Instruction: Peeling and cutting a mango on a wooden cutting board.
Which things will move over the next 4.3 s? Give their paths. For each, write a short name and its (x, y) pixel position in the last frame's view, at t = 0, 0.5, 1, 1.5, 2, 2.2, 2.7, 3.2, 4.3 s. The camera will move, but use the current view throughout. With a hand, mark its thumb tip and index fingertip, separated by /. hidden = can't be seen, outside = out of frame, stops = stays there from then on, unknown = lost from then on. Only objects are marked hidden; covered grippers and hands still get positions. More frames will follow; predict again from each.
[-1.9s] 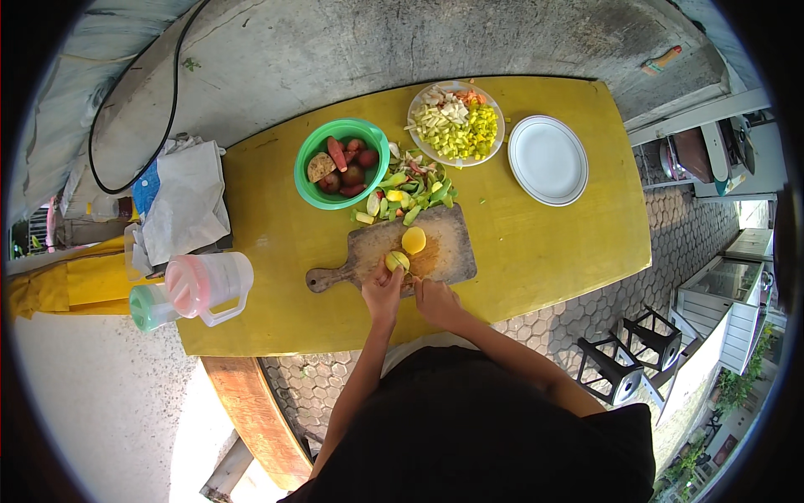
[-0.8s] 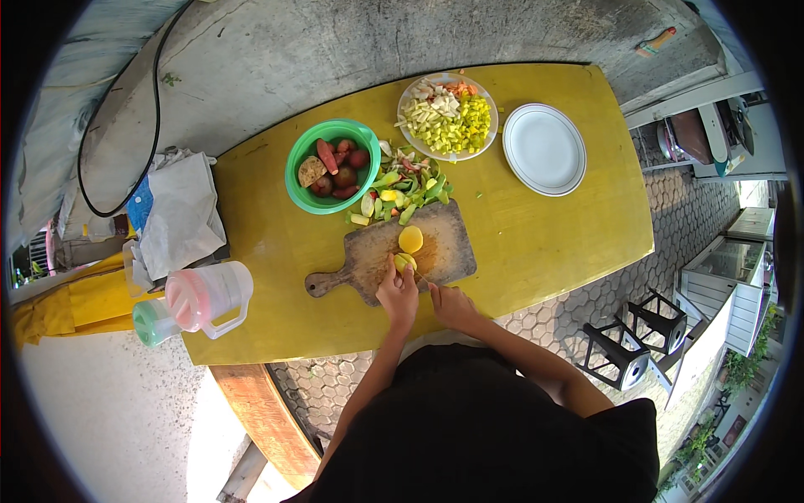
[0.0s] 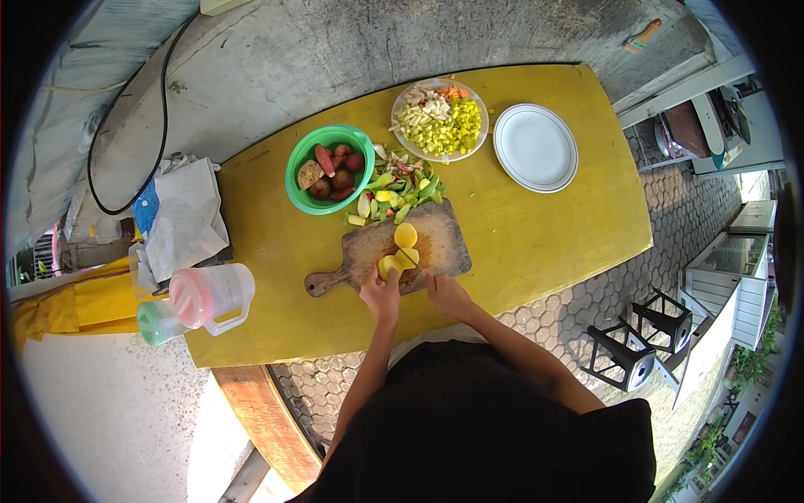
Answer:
kitchen knife: (413, 263) (414, 275) (416, 269) (404, 276) stops
right hand: (424, 275)/(433, 293) (422, 285)/(434, 302) (423, 279)/(436, 292) (414, 288)/(429, 298) (410, 281)/(425, 296) (406, 280)/(422, 294) (405, 277)/(421, 291) (410, 281)/(426, 294) (412, 278)/(427, 296)

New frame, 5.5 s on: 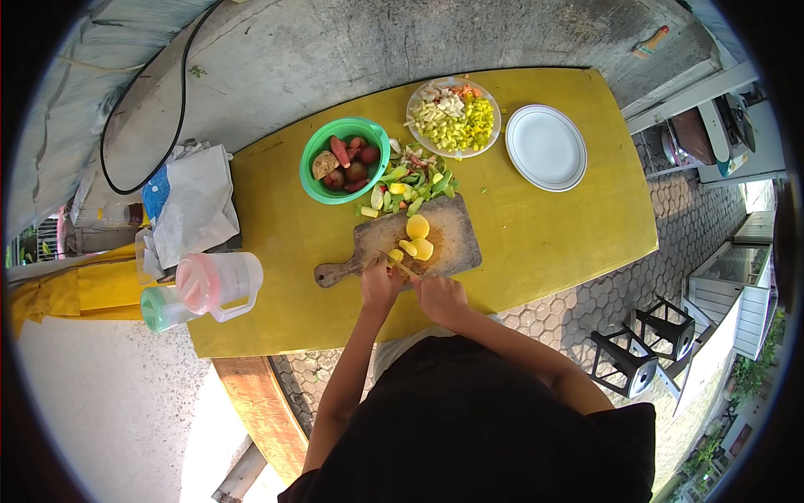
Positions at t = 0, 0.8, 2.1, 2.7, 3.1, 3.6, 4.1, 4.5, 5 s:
kitchen knife: (407, 272) (404, 264) (409, 267) (414, 271) (424, 274) (425, 276) (416, 271) (410, 278) (413, 282)
narrow mango slice: (396, 254) (402, 255) (396, 247) (400, 233) stops
left hand: (395, 267)/(389, 264) (400, 268)/(392, 267) (400, 262)/(394, 266) (393, 273)/(390, 260) (392, 268)/(391, 248) (406, 273)/(394, 251) (400, 283)/(381, 267) (402, 279)/(383, 266) (394, 274)/(386, 268)
right hand: (413, 282)/(429, 295) (414, 285)/(426, 291) (416, 275)/(425, 294) (421, 277)/(434, 289) (430, 279)/(446, 297) (433, 278)/(444, 304) (425, 285)/(437, 298) stops

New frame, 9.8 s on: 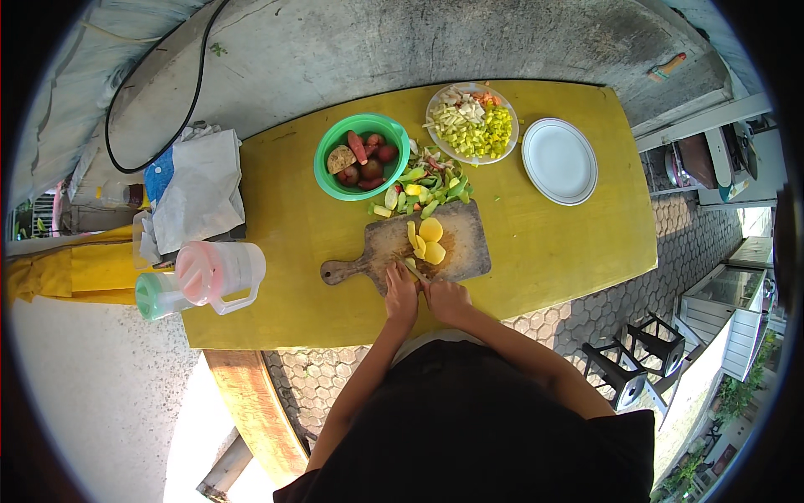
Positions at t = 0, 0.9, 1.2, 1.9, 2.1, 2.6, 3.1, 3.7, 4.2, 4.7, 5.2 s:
kitchen knife: (418, 277) (416, 267) (418, 268) (433, 269) (427, 274) (423, 271) (426, 271) (425, 269) (428, 282) (426, 284) (420, 268)
left hand: (420, 284)/(400, 262) (419, 279)/(398, 258) (422, 278)/(399, 258) (400, 278)/(386, 255) (404, 275)/(389, 264) (410, 273)/(386, 258) (409, 270)/(392, 261) (402, 270)/(391, 259) (403, 277)/(399, 263) (396, 282)/(399, 262) (398, 283)/(400, 266)
right hand: (424, 287)/(438, 298) (424, 281)/(438, 290) (427, 282)/(442, 291) (439, 276)/(444, 298) (435, 285)/(448, 296) (435, 283)/(449, 293) (437, 283)/(450, 295) (435, 282)/(444, 295) (440, 290)/(452, 305) (438, 289)/(450, 304) (432, 278)/(443, 295)

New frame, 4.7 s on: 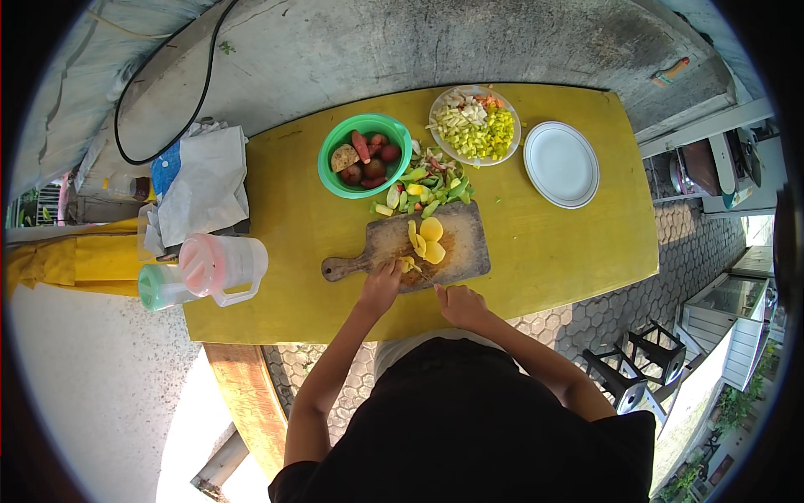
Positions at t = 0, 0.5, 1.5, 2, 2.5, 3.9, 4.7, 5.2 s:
kitchen knife: (426, 283) (420, 267) (433, 276) (426, 271) (424, 274) (503, 242) (504, 219) (486, 223)
peeled mango: (406, 264) (409, 268) (408, 269) (404, 273) hidden (413, 198) stops
left hand: (396, 281)/(399, 260) (398, 281)/(400, 265) (396, 284)/(401, 266) (401, 290)/(400, 267) (406, 231)/(396, 216) (481, 147)/(475, 143) (460, 120)/(460, 117) (420, 255)/(409, 236)
right hand: (437, 288)/(449, 303) (432, 277)/(443, 295) (442, 282)/(458, 297) (438, 276)/(450, 291) (437, 288)/(450, 296) (508, 258)/(511, 278) (509, 227)/(514, 249) (491, 232)/(502, 251)

